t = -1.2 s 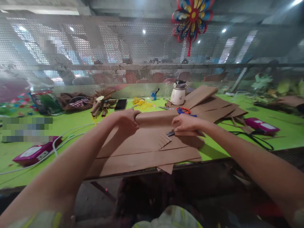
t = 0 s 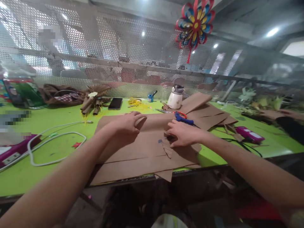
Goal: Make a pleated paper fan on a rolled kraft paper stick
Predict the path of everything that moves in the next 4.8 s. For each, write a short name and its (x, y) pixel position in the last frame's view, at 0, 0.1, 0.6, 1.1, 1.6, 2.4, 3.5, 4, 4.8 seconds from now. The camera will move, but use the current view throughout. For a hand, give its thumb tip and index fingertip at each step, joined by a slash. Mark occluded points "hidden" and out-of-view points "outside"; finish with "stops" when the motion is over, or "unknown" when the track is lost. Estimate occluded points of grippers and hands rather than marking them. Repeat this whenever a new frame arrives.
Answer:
orange utility knife: (170, 137) (169, 138) (170, 140) (172, 139) (211, 141) (203, 144) (189, 140) stops
stack of large kraft paper sheets: (140, 146) (140, 146) (139, 145) (141, 148) (140, 147) (140, 116) (155, 113) (145, 110) (146, 106)
small kraft paper strip: (167, 149) (167, 150) (180, 153) (191, 150) hidden hidden (206, 153) hidden hidden
pleated kraft paper fan with yellow string: hidden hidden hidden hidden hidden hidden (148, 130) (134, 132) (155, 115)
left hand: (137, 130)/(146, 117) (137, 131)/(146, 116) (137, 131)/(145, 115) (136, 125)/(138, 116) (133, 123)/(136, 117) (112, 94)/(109, 95) (137, 120)/(136, 122) (126, 114)/(127, 116) (118, 110)/(120, 112)
right hand: (170, 147)/(169, 139) (171, 148)/(168, 140) (179, 144)/(181, 149) (179, 134)/(177, 134) (209, 140)/(213, 140) (197, 140)/(202, 141) (176, 138)/(181, 140) (142, 133)/(143, 132) (166, 123)/(169, 123)

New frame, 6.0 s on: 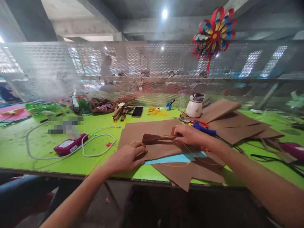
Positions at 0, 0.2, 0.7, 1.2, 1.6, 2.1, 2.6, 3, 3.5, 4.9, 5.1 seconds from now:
stack of large kraft paper sheets: (154, 141) (157, 139) (162, 143) (167, 141) stops
small kraft paper strip: (196, 148) (193, 143) (191, 143) (194, 145) (194, 145) (202, 147) (199, 148) (197, 154) (198, 151) (191, 161) (188, 162)
pleated kraft paper fan with yellow string: (166, 138) (169, 130) (169, 126) (169, 121) (173, 115) (190, 105) (182, 108) (174, 117) (161, 110) (149, 107) (149, 107)
left hand: (144, 158)/(147, 156) (145, 157)/(154, 158) (131, 160)/(139, 162) (146, 127)/(146, 122) (157, 128)/(158, 131) (205, 167)/(207, 172) (167, 106)/(172, 104) (176, 117)/(181, 111) (155, 103)/(157, 103) (140, 99)/(146, 101) (141, 99)/(145, 101)
right hand: (176, 138)/(176, 138) (180, 130)/(180, 130) (180, 129)/(180, 129) (183, 126)/(183, 126) (183, 124)/(183, 123) (189, 113)/(189, 115) (186, 119)/(184, 121) (183, 130)/(177, 130) (189, 121)/(178, 131) (175, 144)/(177, 148) (172, 148)/(174, 155)

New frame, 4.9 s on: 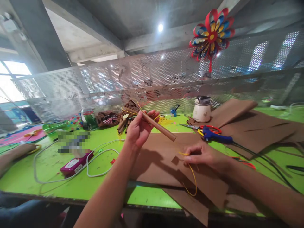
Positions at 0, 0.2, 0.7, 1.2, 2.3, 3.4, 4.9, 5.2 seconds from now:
small kraft paper strip: (207, 182) (202, 183) (207, 142) (226, 124) (195, 178) (205, 178) (190, 173) (191, 176)
pleated kraft paper fan with yellow string: (150, 120) (150, 120) (150, 130) (145, 117) (151, 122) (156, 122) (160, 118) (158, 118)
left hand: (141, 111)/(146, 113) (141, 112)/(146, 114) (144, 113)/(151, 116) (144, 111)/(150, 112) (147, 112)/(152, 113) (145, 119)/(147, 116) (152, 121)/(157, 116) (163, 120)/(169, 122)
right hand: (184, 160)/(187, 165) (181, 165)/(185, 174) (198, 126)/(199, 131) (222, 113)/(221, 113) (170, 145)/(172, 161) (178, 143)/(182, 166) (174, 143)/(175, 156) (173, 145)/(173, 159)

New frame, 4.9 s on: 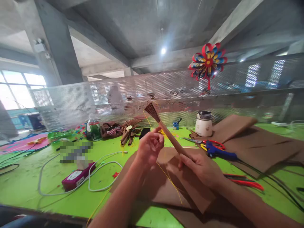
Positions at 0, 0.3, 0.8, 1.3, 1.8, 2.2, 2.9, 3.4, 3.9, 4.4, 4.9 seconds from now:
small kraft paper strip: (197, 189) (198, 193) (195, 194) (195, 192) (193, 167) (223, 142) (207, 178) (208, 184) (194, 187) (215, 186) (240, 192)
pleated kraft paper fan with yellow string: (166, 131) (165, 131) (160, 133) (163, 131) (161, 131) (153, 127) (168, 133) (163, 133) (163, 133) (168, 135) (174, 164)
left hand: (159, 134)/(163, 129) (170, 132)/(175, 135) (149, 124)/(161, 121) (170, 132)/(172, 129) (165, 131)/(170, 129) (154, 124)/(161, 123) (169, 132)/(177, 132) (167, 131)/(170, 132) (172, 135)/(172, 138) (171, 139)/(173, 141) (177, 173)/(182, 162)
right hand: (180, 156)/(181, 170) (179, 158)/(179, 173) (178, 162)/(177, 178) (178, 160)/(177, 174) (191, 151)/(198, 159) (215, 130)/(211, 128) (185, 161)/(184, 162) (184, 162)/(189, 166) (175, 158)/(178, 165) (184, 152)/(189, 163) (197, 174)/(213, 182)

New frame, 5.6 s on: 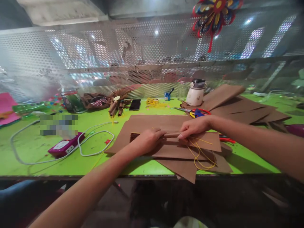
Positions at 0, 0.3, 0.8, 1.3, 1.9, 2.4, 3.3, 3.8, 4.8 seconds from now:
small kraft paper strip: (205, 141) (205, 144) (207, 129) (170, 120) (164, 128) (168, 132) (170, 144) (169, 144) (166, 145)
pleated kraft paper fan with yellow string: (159, 136) (159, 137) (159, 138) (157, 139) (156, 137) (156, 138) (156, 141) (157, 142) (157, 144)
left hand: (164, 139)/(168, 136) (164, 139)/(167, 137) (164, 141)/(163, 140) (159, 141)/(161, 142) (159, 141)/(158, 141) (162, 142)/(158, 143) (158, 143)/(158, 144) (162, 146)/(162, 144) (162, 146)/(161, 146)
right hand: (179, 140)/(190, 143) (181, 140)/(190, 144) (190, 120)/(191, 121) (172, 111)/(170, 105) (164, 124)/(164, 124) (167, 123)/(169, 124) (176, 141)/(172, 141) (181, 148)/(174, 144) (171, 145)/(172, 150)

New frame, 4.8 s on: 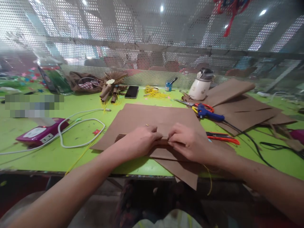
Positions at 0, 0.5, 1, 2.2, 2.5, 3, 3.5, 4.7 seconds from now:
small kraft paper strip: (164, 142) (163, 137) (164, 139) (164, 139) (163, 138) (165, 138) (165, 136) (165, 128)
pleated kraft paper fan with yellow string: (154, 140) (154, 140) (154, 140) (154, 138) (153, 138) (154, 138) (155, 134) (156, 126)
left hand: (160, 143)/(158, 142) (157, 141)/(160, 137) (163, 141)/(163, 140) (165, 139)/(160, 140) (164, 138)/(160, 138) (163, 140)/(161, 140) (165, 136)/(163, 137) (161, 129)/(156, 131)
right hand: (171, 143)/(171, 148) (168, 134)/(169, 139) (170, 134)/(170, 138) (168, 139)/(168, 140) (168, 138)/(169, 139) (166, 137)/(171, 137) (169, 136)/(167, 137) (170, 130)/(169, 130)

